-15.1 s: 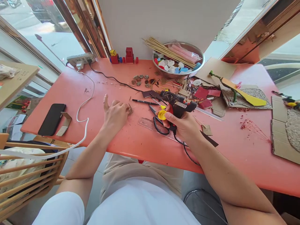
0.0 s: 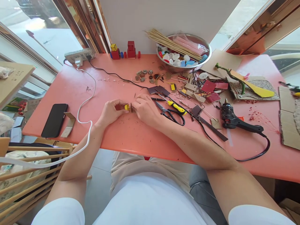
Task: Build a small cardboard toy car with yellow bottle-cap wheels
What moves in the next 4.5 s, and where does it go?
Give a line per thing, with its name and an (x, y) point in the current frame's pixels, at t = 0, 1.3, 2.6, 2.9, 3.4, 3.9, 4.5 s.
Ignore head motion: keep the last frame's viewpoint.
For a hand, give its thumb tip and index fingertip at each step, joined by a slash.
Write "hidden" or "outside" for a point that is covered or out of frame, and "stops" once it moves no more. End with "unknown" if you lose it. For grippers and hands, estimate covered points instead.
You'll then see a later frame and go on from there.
yellow bottle cap: hidden hidden (145, 107) (145, 106) (145, 107) (145, 106) (131, 103)
left hand: (129, 110)/(127, 106) (126, 110)/(128, 107) (127, 110)/(126, 106) (127, 110)/(127, 106) (127, 111)/(127, 105) (126, 110)/(127, 103) (119, 101)/(120, 95)
right hand: (133, 106)/(129, 111) (136, 106)/(130, 112) (144, 109)/(138, 106) (144, 108)/(139, 106) (143, 110)/(138, 104) (138, 111)/(136, 101) (135, 106)/(133, 103)

